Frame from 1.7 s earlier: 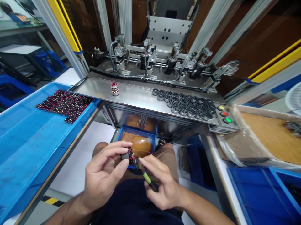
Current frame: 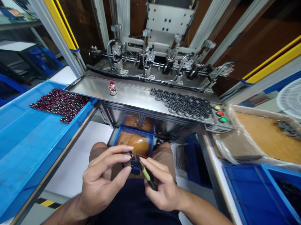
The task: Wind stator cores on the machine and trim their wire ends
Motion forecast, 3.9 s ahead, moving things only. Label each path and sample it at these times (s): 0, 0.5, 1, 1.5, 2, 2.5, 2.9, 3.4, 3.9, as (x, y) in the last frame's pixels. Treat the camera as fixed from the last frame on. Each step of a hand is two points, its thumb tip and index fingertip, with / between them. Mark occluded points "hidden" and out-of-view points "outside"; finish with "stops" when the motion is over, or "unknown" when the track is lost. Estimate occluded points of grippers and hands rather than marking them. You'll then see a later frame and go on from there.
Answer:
green and black wire cutters: (146, 174) (158, 180) (156, 189) (152, 187) (156, 180) (148, 135) (129, 88) (128, 90) (129, 91)
stator with red windings: (128, 160) (128, 159) (128, 160) (128, 162) (128, 161) (64, 154) (52, 123) hidden hidden
left hand: (125, 168)/(129, 160) (126, 162)/(129, 156) (123, 164)/(128, 157) (122, 167)/(124, 156) (122, 165)/(127, 154) (64, 155)/(55, 142) (52, 115)/(51, 114) (59, 108)/(56, 104) (114, 88)/(112, 84)
right hand: (147, 182)/(137, 158) (165, 197)/(147, 166) (166, 214)/(148, 176) (162, 210)/(144, 173) (157, 198)/(143, 177) (150, 144)/(147, 126) (130, 92)/(133, 85) (129, 93)/(131, 90) (128, 95)/(131, 92)

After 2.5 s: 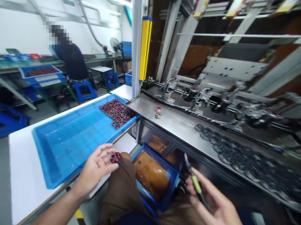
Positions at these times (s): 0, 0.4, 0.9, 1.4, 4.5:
green and black wire cutters: (196, 183) (176, 119) (173, 121) (174, 122) (181, 128)
stator with red windings: (115, 158) (106, 124) hidden hidden hidden
stator with copper windings: (158, 115) (158, 115) (158, 115) (158, 116) (165, 185)
left hand: (117, 160)/(112, 144) (109, 119)/(109, 117) (116, 116)/(115, 112) (160, 114)/(159, 110) (162, 186)/(157, 173)
right hand: (194, 194)/(191, 169) (174, 123)/(178, 116) (173, 123)/(174, 120) (172, 124)/(175, 122) (179, 210)/(178, 199)

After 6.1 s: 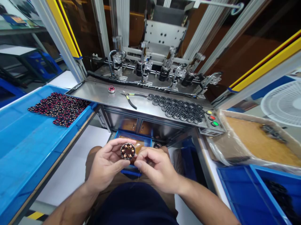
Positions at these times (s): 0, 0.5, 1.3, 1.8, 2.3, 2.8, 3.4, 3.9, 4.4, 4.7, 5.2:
stator with copper windings: (128, 151) (130, 159) (127, 163) (125, 160) (125, 163) (125, 164) (125, 165) (125, 164) (130, 168) (131, 166) (129, 160)
left hand: (129, 160)/(126, 140) (130, 166)/(127, 147) (129, 166)/(129, 151) (129, 165)/(127, 149) (128, 167)/(127, 151) (128, 170)/(130, 154) (128, 170)/(130, 154) (130, 170)/(132, 153) (135, 180)/(139, 160) (137, 175)/(134, 155) (134, 176)/(128, 144)
right hand: (135, 162)/(138, 167) (135, 166)/(141, 162) (142, 152)/(141, 159) (139, 152)/(138, 154) (136, 163)/(137, 165) (140, 164)/(138, 158) (138, 164)/(136, 162) (139, 174)/(140, 159) (138, 184)/(136, 177) (145, 174)/(143, 171) (142, 161)/(138, 163)

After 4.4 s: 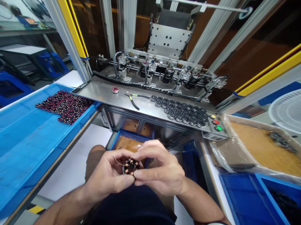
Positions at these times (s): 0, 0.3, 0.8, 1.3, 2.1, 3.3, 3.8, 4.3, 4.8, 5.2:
stator with copper windings: (131, 167) (132, 166) (130, 160) (133, 155) (134, 158) (135, 169) (138, 166) (136, 168) (136, 164) (138, 155)
left hand: (135, 180)/(140, 160) (138, 175)/(135, 155) (135, 176)/(130, 144) (121, 164)/(133, 151) (133, 171)/(133, 154) (127, 165)/(138, 160) (135, 167)/(142, 163) (133, 167)/(142, 166) (121, 168)/(131, 147) (136, 166)/(144, 154)
right hand: (138, 184)/(136, 177) (145, 175)/(144, 171) (143, 161)/(139, 164) (145, 158)/(142, 162) (146, 159)/(143, 164) (146, 168)/(142, 169) (147, 178)/(153, 153) (143, 185)/(146, 163) (147, 160)/(147, 163) (153, 156)/(151, 160)

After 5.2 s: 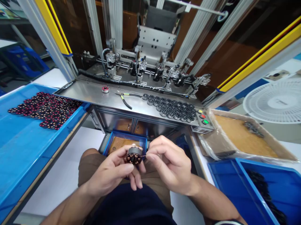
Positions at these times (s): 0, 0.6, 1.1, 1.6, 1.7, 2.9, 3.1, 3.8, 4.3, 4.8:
stator with copper windings: (135, 156) (131, 154) (136, 154) (139, 157) (138, 156) (139, 157) (138, 159) (134, 159) (136, 165) (123, 160)
left hand: (132, 167)/(140, 154) (131, 163)/(141, 152) (128, 147)/(146, 164) (138, 175)/(134, 151) (138, 171)/(132, 150) (132, 170)/(130, 142) (137, 173)/(138, 148) (135, 168)/(137, 150) (130, 172)/(140, 160) (122, 168)/(126, 155)
right hand: (149, 155)/(148, 159) (150, 151)/(148, 157) (150, 156)/(148, 160) (155, 151)/(154, 157) (155, 151)/(154, 157) (135, 167)/(141, 149) (139, 166)/(142, 152) (146, 164)/(150, 168) (146, 159)/(147, 165) (129, 167)/(130, 166)

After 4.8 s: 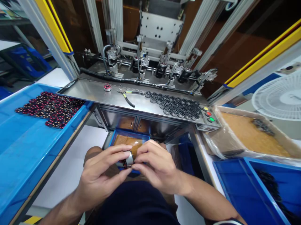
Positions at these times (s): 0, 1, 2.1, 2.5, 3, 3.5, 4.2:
green and black wire cutters: (127, 96) (125, 94) (153, 183) (140, 175) (141, 176) (142, 176) (142, 179)
stator with copper windings: (127, 159) (96, 152) (121, 149) (120, 153) (121, 152) (122, 155) (123, 159)
left hand: (126, 168)/(130, 155) (91, 156)/(91, 146) (122, 156)/(119, 140) (122, 159)/(120, 144) (122, 158)/(121, 144) (121, 159)/(121, 147) (122, 164)/(125, 155)
right hand: (133, 167)/(135, 166) (125, 101)/(127, 94) (154, 198)/(148, 171) (142, 189)/(133, 161) (143, 190)/(133, 163) (146, 189)/(134, 162) (146, 191)/(134, 164)

